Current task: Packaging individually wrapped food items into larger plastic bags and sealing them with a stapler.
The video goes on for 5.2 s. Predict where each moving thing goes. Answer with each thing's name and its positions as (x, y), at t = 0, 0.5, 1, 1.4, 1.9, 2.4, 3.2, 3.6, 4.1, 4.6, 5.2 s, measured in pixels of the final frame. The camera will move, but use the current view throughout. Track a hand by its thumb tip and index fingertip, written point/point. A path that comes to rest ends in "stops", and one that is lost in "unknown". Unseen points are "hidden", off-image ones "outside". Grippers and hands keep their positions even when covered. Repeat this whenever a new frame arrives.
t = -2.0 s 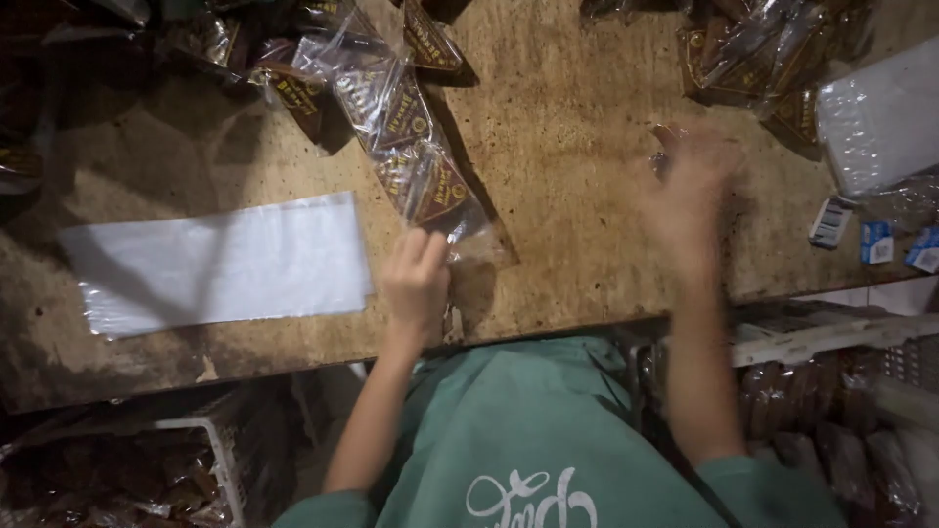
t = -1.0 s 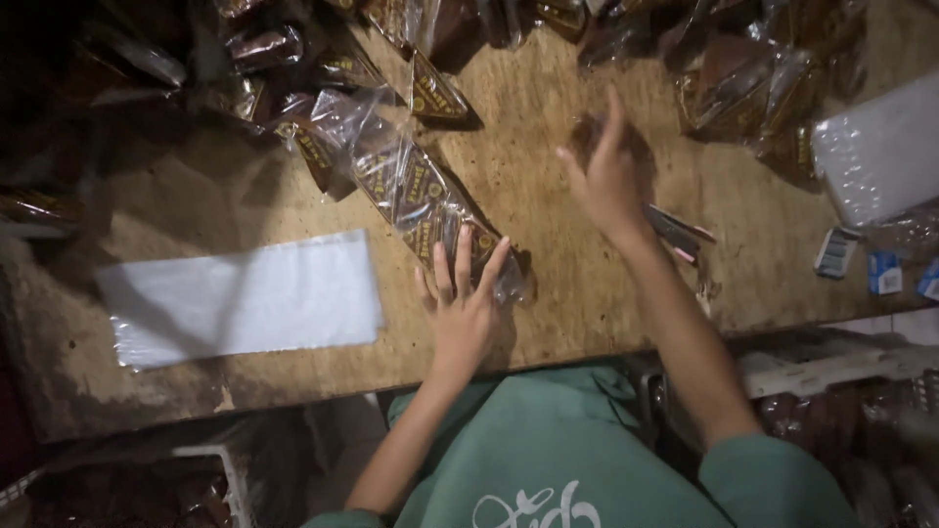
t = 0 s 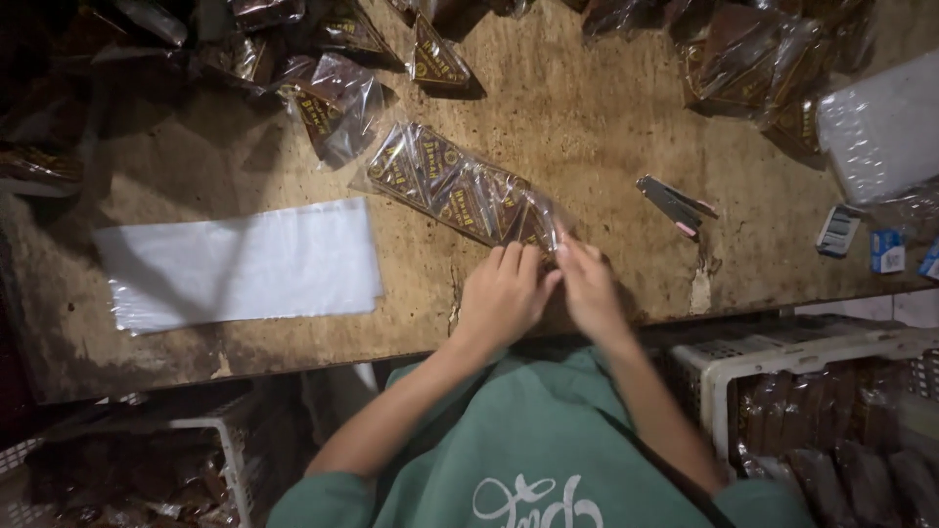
clear plastic bag of triangular snacks: (462, 194) (476, 216) (456, 251) (455, 247) (561, 283) (538, 298) (589, 286) (602, 282) (578, 259) (572, 255) (577, 272)
metal stapler with pink tips: (673, 205) (673, 205) (673, 205) (673, 205) (673, 205) (673, 205) (673, 205) (656, 189) (743, 231) (704, 277) (764, 262)
left hand: (558, 276)/(531, 263) (576, 298)/(569, 289) (571, 326)/(565, 311) (526, 269)/(523, 220) (560, 325)/(569, 254) (526, 312)/(517, 304) (609, 290)/(594, 289) (636, 328)/(629, 274) (618, 280)/(609, 269) (625, 297)/(622, 279) (631, 317)/(636, 308)
right hand: (562, 252)/(558, 231) (555, 290)/(555, 252) (534, 301)/(543, 260) (588, 241)/(547, 237) (595, 331)/(681, 221) (626, 253)/(627, 295) (611, 300)/(625, 280) (650, 210)/(631, 210) (843, 183)/(734, 215) (774, 313)/(654, 273) (857, 252)/(744, 238)

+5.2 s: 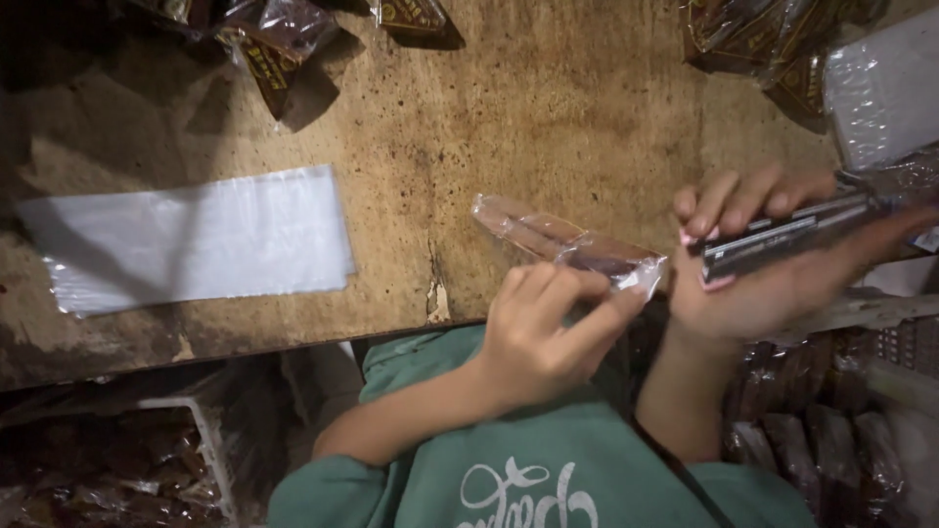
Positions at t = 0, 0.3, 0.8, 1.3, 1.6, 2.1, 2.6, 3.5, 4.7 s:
clear plastic bag of triangular snacks: (569, 249) (562, 257) (532, 220) (431, 192) stops
metal stapler with pink tips: (778, 239) (695, 291) (692, 266) (635, 270) (629, 272) (673, 224) (580, 248) (600, 276) (578, 262)
left hand: (630, 302)/(635, 292) (613, 311)/(609, 341) (564, 273)/(586, 203) (608, 300)/(612, 273) (616, 311)/(627, 266) (644, 216)/(597, 129) (586, 187)/(597, 233) (608, 271)/(625, 247) (590, 233)/(587, 197)
right hand: (901, 234)/(766, 216) (646, 292)/(643, 254) (694, 230)/(660, 244) (655, 232)/(621, 241) (658, 237)/(628, 256) (706, 239)/(665, 272) (846, 210)/(848, 189) (815, 198)/(834, 210) (854, 200)/(875, 204)

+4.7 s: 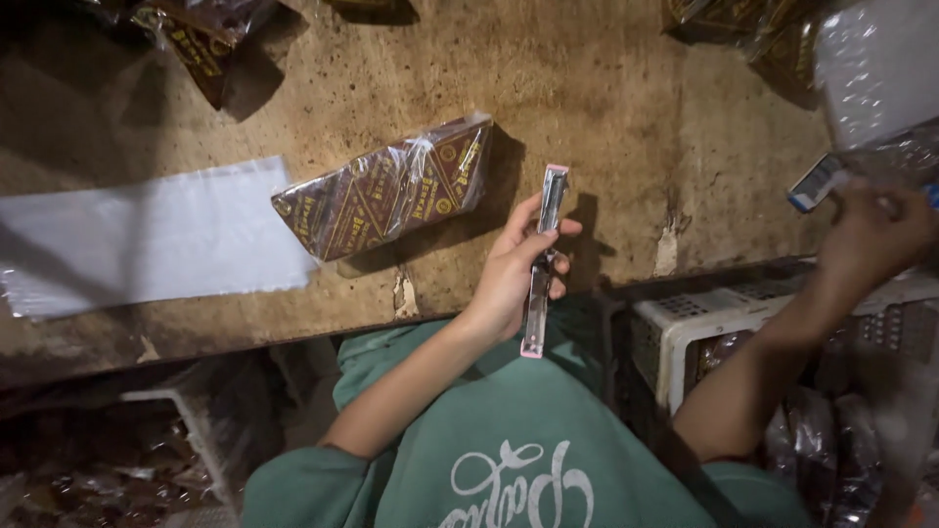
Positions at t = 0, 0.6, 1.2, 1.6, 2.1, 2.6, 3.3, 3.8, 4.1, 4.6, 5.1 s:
clear plastic bag of triangular snacks: (389, 188) (389, 188) (389, 188) (389, 188) (389, 188) (389, 188) (390, 183) (527, 275) (542, 285) (554, 282) (424, 223)
metal stapler with pink tips: (544, 261) (542, 272) (549, 272) (554, 268) (546, 280) (514, 296) (545, 254) (735, 273) (671, 306) (669, 294) (590, 196)
strip of staples: hidden (569, 238) (569, 217) hidden hidden hidden hidden hidden hidden hidden hidden
left hand: (554, 232)/(553, 192) (557, 266)/(565, 214) (558, 273)/(570, 209) (561, 271)/(573, 207) (554, 261)/(571, 225) (461, 213)/(515, 208) (455, 219)/(412, 125) (546, 330)/(505, 232) (563, 309)/(529, 246) (549, 299)/(560, 255) (438, 217)/(404, 178)
right hand: (843, 184)/(863, 189) (582, 238)/(580, 235) (569, 235)/(602, 210) (584, 226)/(607, 197) (568, 263)/(598, 183) (496, 327)/(516, 262) (531, 289)/(538, 222) (797, 245)/(761, 262) (771, 393)/(646, 287) (668, 242)/(636, 292) (598, 237)/(643, 188)

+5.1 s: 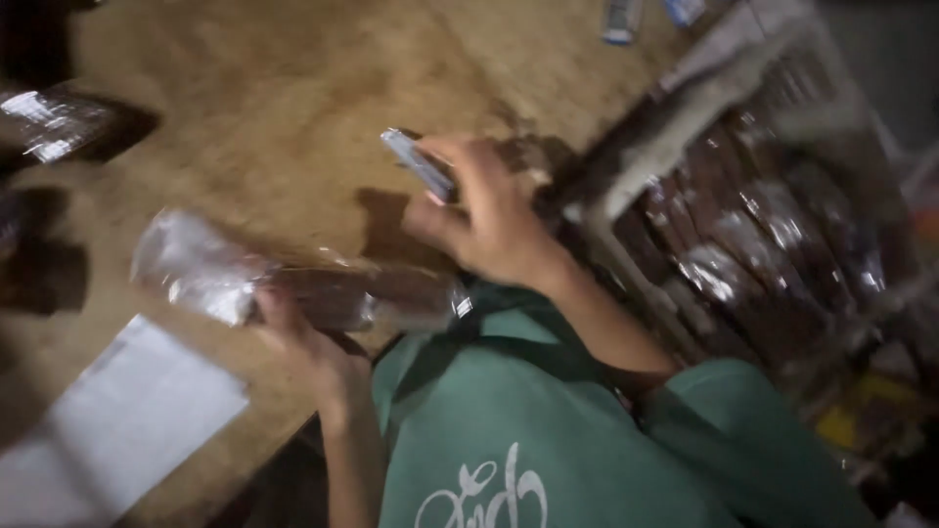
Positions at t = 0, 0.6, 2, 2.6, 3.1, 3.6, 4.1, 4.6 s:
clear plastic bag of triangular snacks: (301, 283) (768, 218) hidden hidden hidden hidden hidden hidden
wrapped brown triangular snack: hidden hidden hidden (269, 273) (269, 273) (255, 256) (323, 219) (306, 207)
left hand: (272, 283)/(239, 263) (348, 272)/(316, 239) outside outside (39, 216)/(16, 227) (197, 369)/(187, 389) (81, 447)/(77, 442) (306, 331)/(283, 340)
right hand: (408, 209)/(422, 138) (806, 247)/(841, 217) outside outside (261, 304)/(208, 266) (223, 334)/(142, 313) (303, 317)/(296, 289) (205, 280)/(253, 223)

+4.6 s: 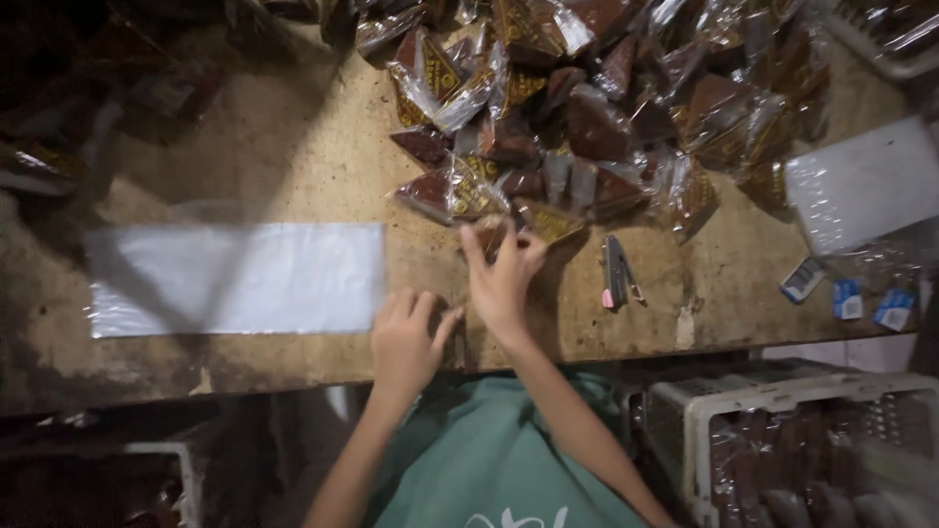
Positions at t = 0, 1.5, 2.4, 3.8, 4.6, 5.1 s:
clear plastic bag: (242, 279) (392, 246) (377, 235) (381, 239) (379, 232) (391, 242)
wrapped brown triangular snack: (491, 238) (462, 293) hidden hidden hidden hidden
wrapped brown triangular snack: (555, 223) (555, 223) (478, 251) hidden hidden hidden
wrapped brown triangular snack: hidden hidden hidden hidden (505, 244) (547, 257)
left hand: (458, 313)/(437, 307) (442, 328)/(440, 324) (444, 264)/(467, 264) (419, 291)/(423, 286) (470, 285)/(488, 277) (468, 315)/(477, 307)
right hand: (457, 234)/(497, 224) (478, 300)/(476, 273) (511, 276)/(502, 227) (472, 319)/(464, 296) (483, 263)/(517, 199) (512, 276)/(540, 242)

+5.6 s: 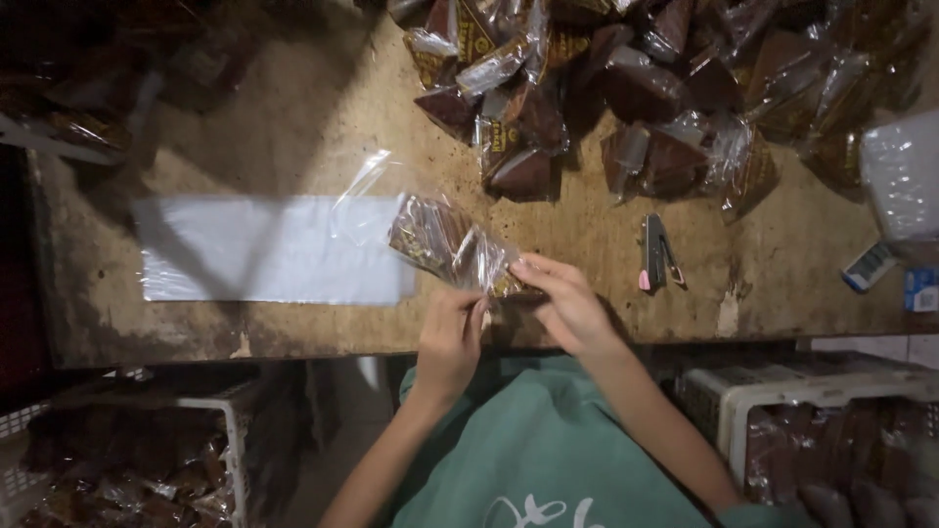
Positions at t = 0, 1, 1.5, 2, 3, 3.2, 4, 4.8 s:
clear plastic bag: (425, 232) (443, 232) (446, 230) (438, 228) (423, 185) (421, 186) (422, 177) (461, 219)
wrapped brown triangular snack: (521, 176) (592, 190) (585, 242) (521, 259) hidden hidden hidden hidden
wrapped brown triangular snack: hidden hidden hidden hidden (573, 92) (573, 123) (571, 217) (534, 281)
left hand: (484, 302)/(484, 299) (532, 194)/(532, 159) (534, 283)/(505, 233) (503, 302)/(528, 270) (468, 274)/(479, 249) (475, 268)/(476, 245) (486, 269)/(485, 263) (563, 334)/(558, 325)
right hand: (517, 269)/(504, 255) (583, 208)/(593, 179) (574, 270)/(584, 235) (542, 280)/(529, 230) (583, 116)/(587, 100) (540, 137)/(556, 132) (533, 242)/(581, 179) (510, 293)/(513, 267)

